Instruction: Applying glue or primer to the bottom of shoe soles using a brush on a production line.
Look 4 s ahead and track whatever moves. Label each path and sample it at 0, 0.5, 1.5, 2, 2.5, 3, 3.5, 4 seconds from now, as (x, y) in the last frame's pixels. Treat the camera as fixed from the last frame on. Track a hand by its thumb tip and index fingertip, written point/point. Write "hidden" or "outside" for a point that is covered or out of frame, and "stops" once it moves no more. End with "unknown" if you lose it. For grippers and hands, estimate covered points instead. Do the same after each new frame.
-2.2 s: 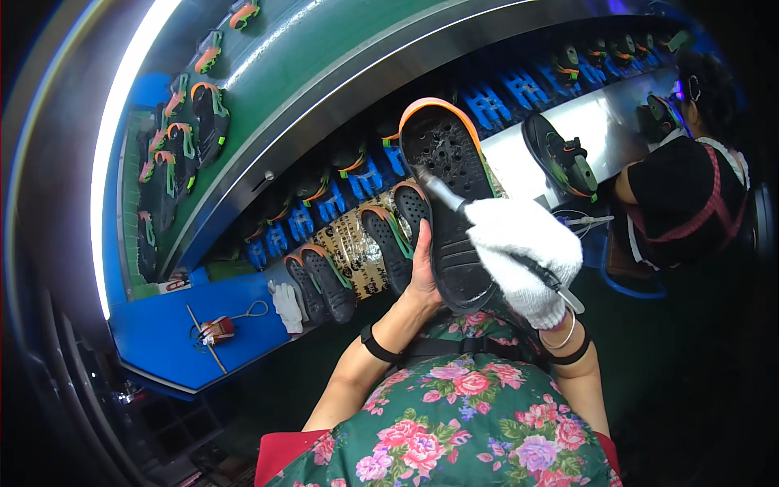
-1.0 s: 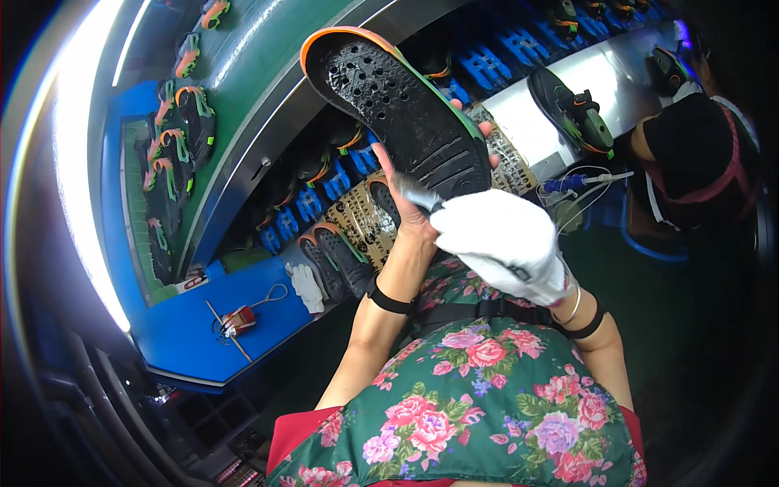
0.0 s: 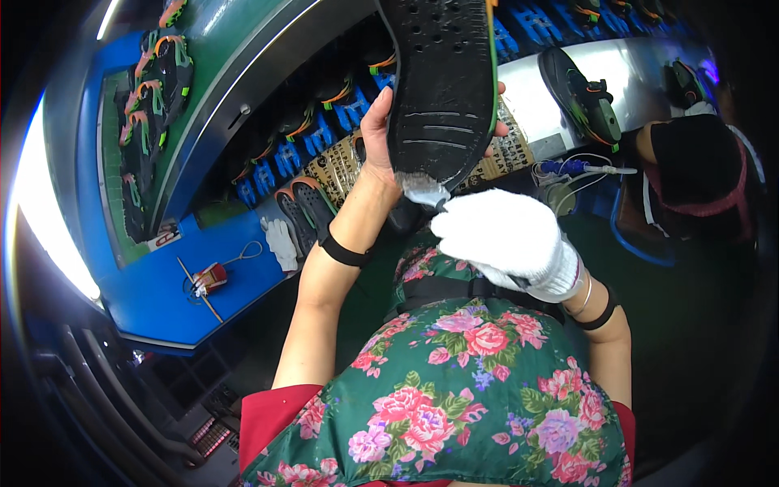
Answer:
glue brush with feed tube: (438, 198) (443, 234) (449, 128) (490, 145) (509, 165) (577, 173) (587, 142) (478, 130)
black sole with orange-green trim: (441, 79) (501, 99) (442, 105) (224, 56) hidden hidden hidden hidden
black sole with orange-green trim: hidden hidden hidden hidden hidden hidden (316, 18) (449, 204)
left hand: (372, 82)/(473, 62) (404, 94)/(460, 92) (390, 113)/(446, 103) (194, 64)/(235, 17) outside unknown
right hand: (468, 252)/(446, 244) (480, 276)/(459, 268) (486, 165)/(470, 154) (510, 156)/(505, 135) (522, 175)/(521, 158) (588, 182)/(586, 166) (600, 154)/(599, 145) (503, 158)/(497, 134)

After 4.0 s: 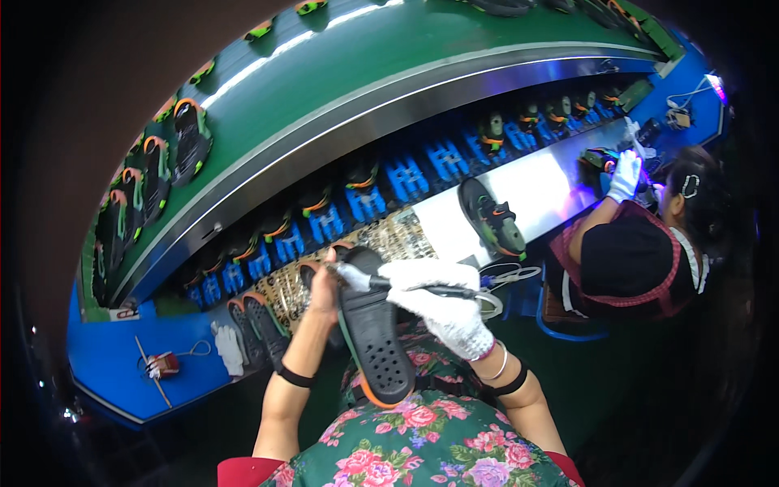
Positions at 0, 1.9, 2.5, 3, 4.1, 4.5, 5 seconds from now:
glue brush with feed tube: (380, 282) (361, 261) (354, 284) (351, 297) (358, 307) stops
black sole with orange-green trim: (370, 326) (371, 260) (350, 262) (338, 256) (312, 231) (311, 225) (323, 221)
left hand: (325, 251)/(355, 254) (315, 261)/(375, 241) (299, 250)/(369, 240) (283, 243)/(362, 235) (244, 239)/(331, 204) (242, 232)/(332, 199) (257, 224)/(345, 197)
right hand: (397, 300)/(392, 284) (383, 307)/(371, 291) (380, 317)/(364, 305) (368, 335)/(354, 318) (380, 336)/(373, 327) stops

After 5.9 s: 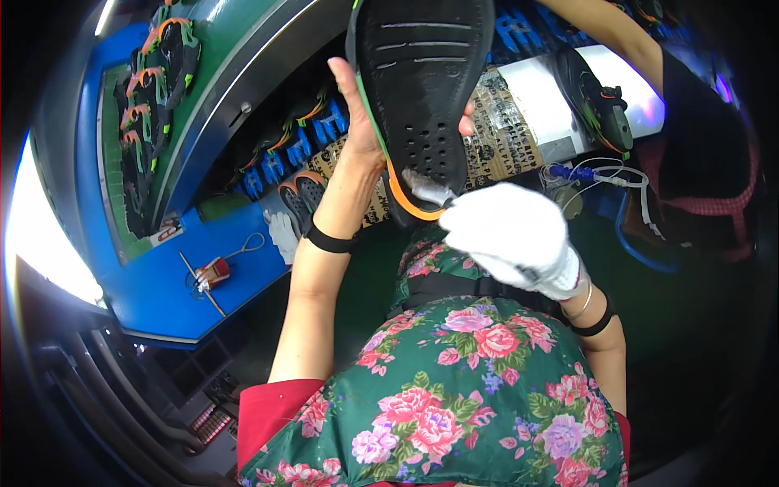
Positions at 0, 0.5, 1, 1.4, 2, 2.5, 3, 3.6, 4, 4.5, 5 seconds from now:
glue brush with feed tube: (446, 198) (431, 221) (497, 144) (493, 172) (502, 90) (470, 131) (480, 117) (459, 160) (482, 160) (461, 227) (480, 202)
black sole with orange-green trim: (420, 91) (471, 119) (453, 147) (449, 132) (485, 148) (475, 123) (444, 105) (424, 74) (411, 71) (419, 85) (469, 99)
left hand: (302, 71)/(458, 50) (390, 72)/(489, 111) (427, 125)/(463, 123) (381, 133)/(441, 119) (444, 157)/(503, 149) (432, 148)/(494, 141) (394, 114)/(475, 105) (378, 87)/(476, 56) (368, 88)/(476, 52) (364, 89)/(479, 61) (381, 84)/(501, 79)
right hand: (473, 246)/(456, 236) (465, 263)/(447, 258) (523, 183)/(514, 165) (509, 221)/(502, 206) (521, 180)/(497, 147) (508, 200)/(485, 176) (501, 184)/(488, 171) (495, 206)/(483, 191) (502, 220)/(494, 210) (494, 260)/(486, 252) (500, 257)/(486, 249)

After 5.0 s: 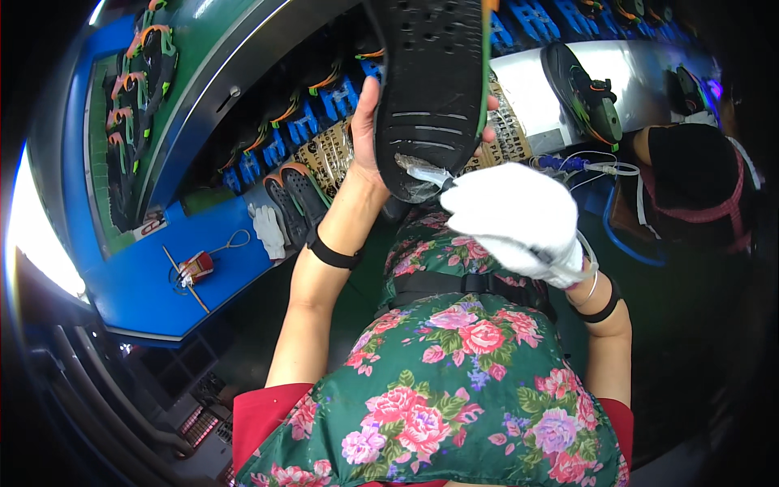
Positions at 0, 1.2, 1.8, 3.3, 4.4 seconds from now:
glue brush with feed tube: (444, 180) (470, 174) (436, 227) (591, 156) (502, 146)
black sole with orange-green trim: (432, 83) (458, 98) (409, 106) hidden hidden
left hand: (346, 71)/(465, 63) (402, 90)/(466, 95) (364, 109)/(436, 99) unknown
right hand: (469, 238)/(451, 228) (501, 199)/(494, 189) (474, 238)/(465, 235) (602, 169)/(603, 153) (533, 172)/(528, 140)

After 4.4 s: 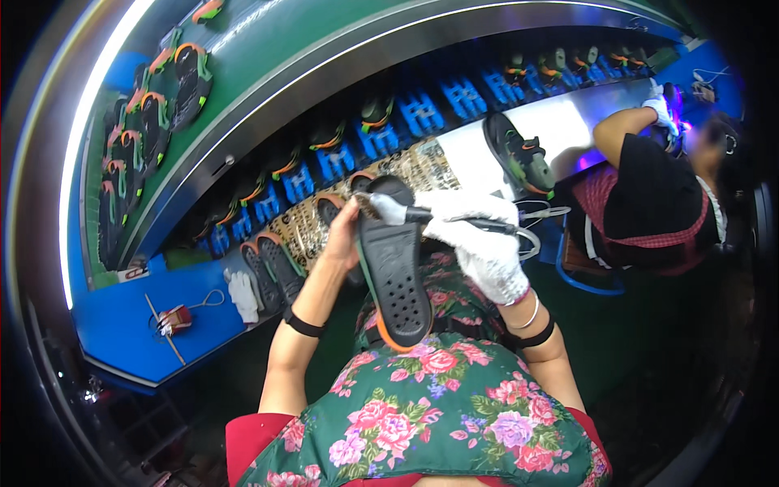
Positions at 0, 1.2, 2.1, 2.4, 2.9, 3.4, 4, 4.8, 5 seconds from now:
glue brush with feed tube: (416, 215) (402, 153) (372, 209) (371, 212) (396, 193) (385, 236) (399, 235) (411, 229) (412, 229)
black sole with orange-green trim: (392, 263) (398, 201) (382, 196) (383, 194) (378, 191) (369, 171) (365, 153) (358, 141) (369, 135)
left hand: (351, 196)/(381, 198) (351, 203)/(409, 181) (341, 202)/(397, 187) (336, 200)/(400, 183) (315, 188)/(390, 167) (305, 179)/(396, 175) (289, 175)/(387, 145) (270, 184)/(388, 137) (289, 167)/(394, 149)
right hand: (441, 231)/(434, 209) (423, 212)/(418, 183) (401, 248)/(388, 227) (404, 252)/(383, 232) (417, 237)/(404, 226) (413, 269)/(403, 259) (423, 269)/(417, 260) (433, 258)/(432, 248) (433, 261)/(430, 249)

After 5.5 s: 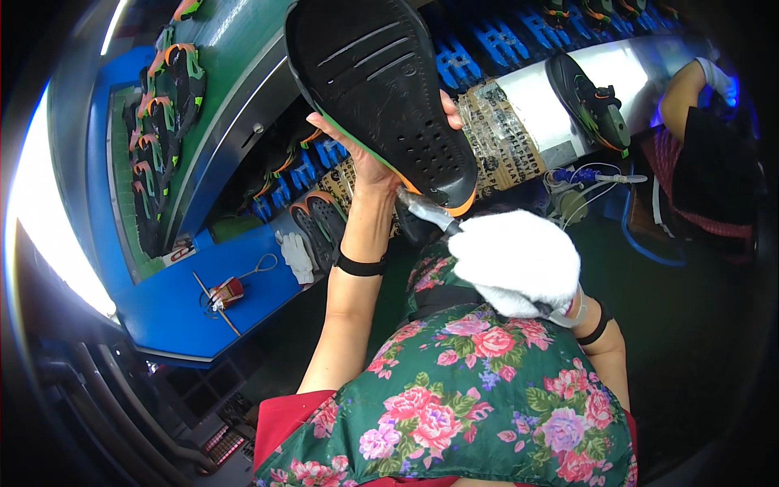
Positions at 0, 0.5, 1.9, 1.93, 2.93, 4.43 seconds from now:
glue brush with feed tube: (448, 224) (475, 201) (478, 214) (486, 193) (517, 127) (513, 139)
black sole with orange-green trim: (387, 100) (399, 100) (474, 133) (471, 132) (477, 128) (481, 110)
left hand: (292, 132)/(424, 80) (302, 122)/(438, 74) (433, 83)/(499, 118) (432, 92)/(492, 117) (434, 139)/(504, 126) (433, 116)/(521, 89)
right hand: (473, 273)/(456, 263) (494, 239)/(492, 235) (506, 233)/(497, 225) (512, 215)/(506, 204) (534, 173)/(532, 165) (535, 180)/(530, 169)

